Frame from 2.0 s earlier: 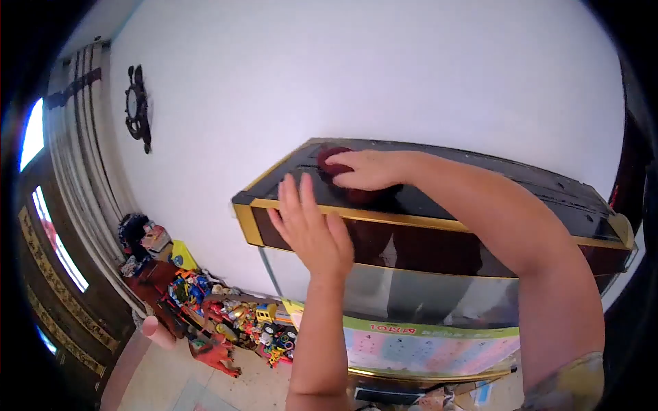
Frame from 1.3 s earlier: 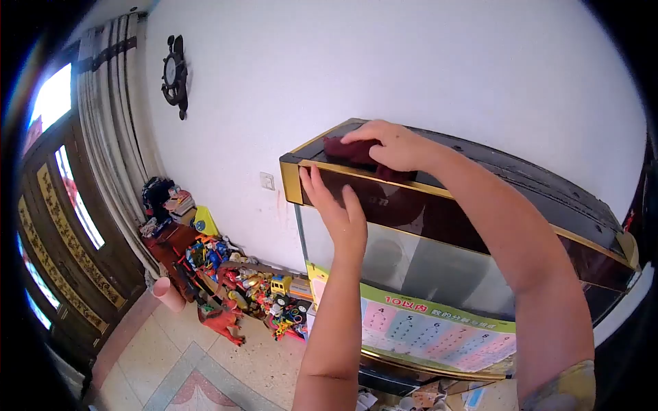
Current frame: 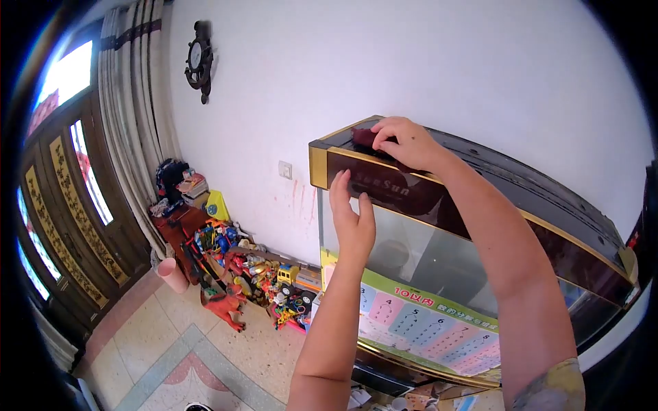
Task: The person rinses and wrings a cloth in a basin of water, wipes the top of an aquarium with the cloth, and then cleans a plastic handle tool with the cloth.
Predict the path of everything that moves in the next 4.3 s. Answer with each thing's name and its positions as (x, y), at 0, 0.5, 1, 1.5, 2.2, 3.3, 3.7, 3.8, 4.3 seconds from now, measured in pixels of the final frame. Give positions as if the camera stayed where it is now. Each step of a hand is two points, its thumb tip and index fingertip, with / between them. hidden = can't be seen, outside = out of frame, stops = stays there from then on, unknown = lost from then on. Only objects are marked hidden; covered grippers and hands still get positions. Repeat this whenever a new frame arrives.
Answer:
left hand: (362, 196)/(348, 173) (364, 196)/(350, 172) (364, 194)/(353, 171) (362, 185)/(355, 168) (368, 164)/(379, 173) (213, 386)/(216, 388) outside outside outside
right hand: (381, 146)/(379, 147) (379, 153)/(380, 152) (378, 151)/(383, 155) (376, 144)/(383, 150) (382, 165)/(380, 170) (443, 285)/(423, 283) (428, 298)/(409, 302) (421, 303)/(402, 305) (387, 332)/(375, 331)

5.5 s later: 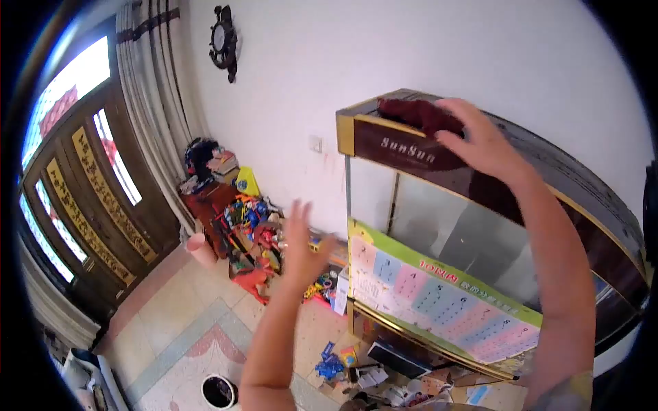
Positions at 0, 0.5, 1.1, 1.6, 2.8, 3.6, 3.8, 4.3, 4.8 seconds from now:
dark red cloth: (419, 114) (404, 103) (371, 101) (482, 132) (543, 156) (585, 179) (577, 162) (576, 172) (423, 78)
left hand: (327, 236)/(305, 204) (408, 152)/(345, 120) (407, 154)/(345, 121) (405, 155)/(346, 120) (405, 155)/(347, 120) (394, 130)/(377, 104) (399, 125)/(397, 107) (395, 126)/(393, 114) (393, 130)/(391, 117)
right hand: (444, 134)/(442, 106) (402, 97)/(397, 89) (375, 104)/(363, 102) (501, 142)/(484, 133) (537, 136)/(538, 135) (592, 194)/(585, 184) (582, 162)/(574, 157) (579, 175)/(574, 169) (426, 70)/(423, 67)

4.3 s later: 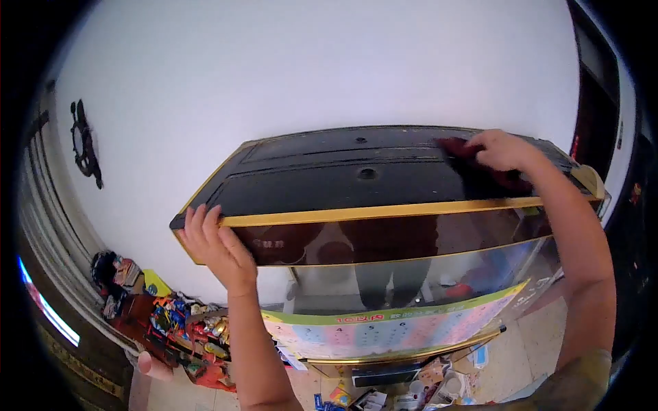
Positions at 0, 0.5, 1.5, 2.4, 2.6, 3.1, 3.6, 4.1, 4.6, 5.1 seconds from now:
dark red cloth: (471, 154) (250, 130) (243, 142) (245, 140) (291, 140) (266, 149) (356, 139) (345, 128) (452, 134) (377, 133)
right hand: (476, 154)/(466, 149) (251, 118)/(248, 115) (254, 146)/(247, 148) (260, 147)/(252, 145) (298, 141)/(294, 141) (253, 143)/(261, 141) (349, 139)/(345, 133) (327, 119)/(326, 114) (454, 138)/(446, 132) (388, 140)/(382, 136)

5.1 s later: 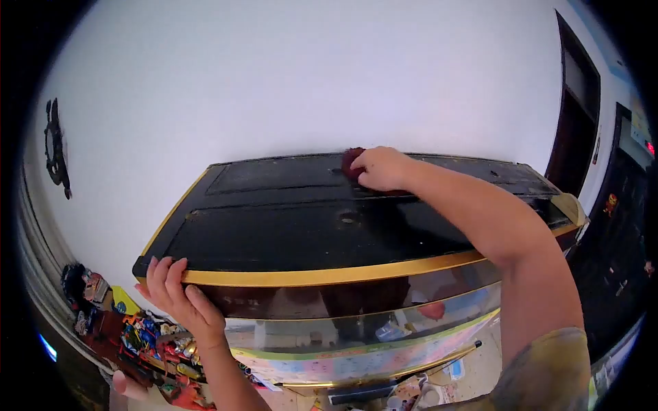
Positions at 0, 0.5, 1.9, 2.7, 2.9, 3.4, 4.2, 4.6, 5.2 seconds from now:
dark red cloth: (356, 166) (423, 160) (421, 189) (500, 185) (491, 188) (542, 207) (542, 207) (542, 207) (529, 196)
yellow plastic handle tool: (568, 208) (568, 208) (568, 208) (568, 208) (568, 208) (568, 208) (565, 197) (492, 292) (449, 316)
left hand: (189, 286)/(182, 262) (188, 284)/(181, 263) (190, 283)/(185, 262) (183, 280)/(174, 256) (187, 282)/(165, 255) (450, 271)/(442, 236) (486, 279)/(498, 243) (523, 308)/(502, 277) (481, 339)/(470, 297)
right hand: (369, 176)/(361, 169) (407, 147)/(406, 143) (435, 199)/(417, 188) (505, 200)/(493, 188) (499, 203)/(488, 196) (559, 186)/(559, 169) (590, 208)/(586, 193) (547, 289)/(547, 256) (536, 211)/(535, 190)

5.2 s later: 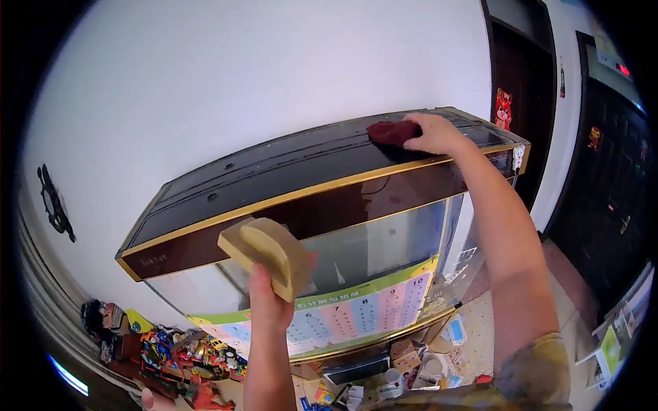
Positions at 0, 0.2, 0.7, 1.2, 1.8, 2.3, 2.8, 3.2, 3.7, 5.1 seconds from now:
dark red cloth: (395, 133) (405, 122) (423, 99) (440, 169) (308, 302) (288, 341) (288, 319) (276, 351) (269, 331) (291, 338)
yellow plastic handle tool: (266, 255) (274, 253) (285, 246) (306, 261) (307, 322) (276, 316) (290, 341) (270, 333) (269, 340) (244, 346)
left hand: (249, 265)/(272, 236) (261, 261)/(279, 236) (275, 256)/(292, 233) (267, 267)/(314, 243) (289, 317)/(313, 299) (253, 331)/(278, 313) (258, 341)/(279, 321) (246, 342)/(270, 321) (243, 341)/(263, 321) (216, 355)/(234, 332)
right hand: (406, 145)/(406, 124) (409, 109)/(407, 107) (460, 77)/(443, 76) (472, 152)/(458, 125) (305, 316)/(295, 304) (292, 362)/(280, 353) (279, 315)/(274, 303) (286, 364)/(275, 357) (278, 345)/(270, 338) (288, 346)/(279, 338)

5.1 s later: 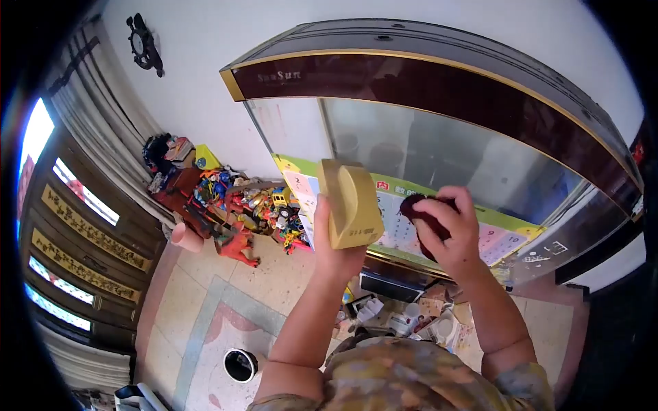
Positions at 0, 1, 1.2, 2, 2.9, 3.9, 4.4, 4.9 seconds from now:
dark red cloth: (428, 218) (403, 187) (441, 206) (449, 188) (390, 226) (423, 189) (423, 206) (417, 206)
yellow plastic handle tool: (351, 204) (391, 234) (383, 220) (385, 235) (377, 219) (381, 238) (373, 234) (377, 239)
left hand: (320, 201)/(354, 183) (373, 216)/(395, 216) (374, 211)/(394, 209) (378, 213)/(395, 215) (372, 209)/(394, 211) (363, 226)/(388, 223) (347, 221)/(379, 218) (355, 228)/(384, 224)
right hand: (418, 225)/(419, 211) (408, 212)/(401, 206) (400, 237)/(395, 232) (408, 234)/(400, 229) (397, 248)/(392, 243) (419, 201)/(412, 196) (415, 197)/(412, 187) (409, 197)/(406, 185)

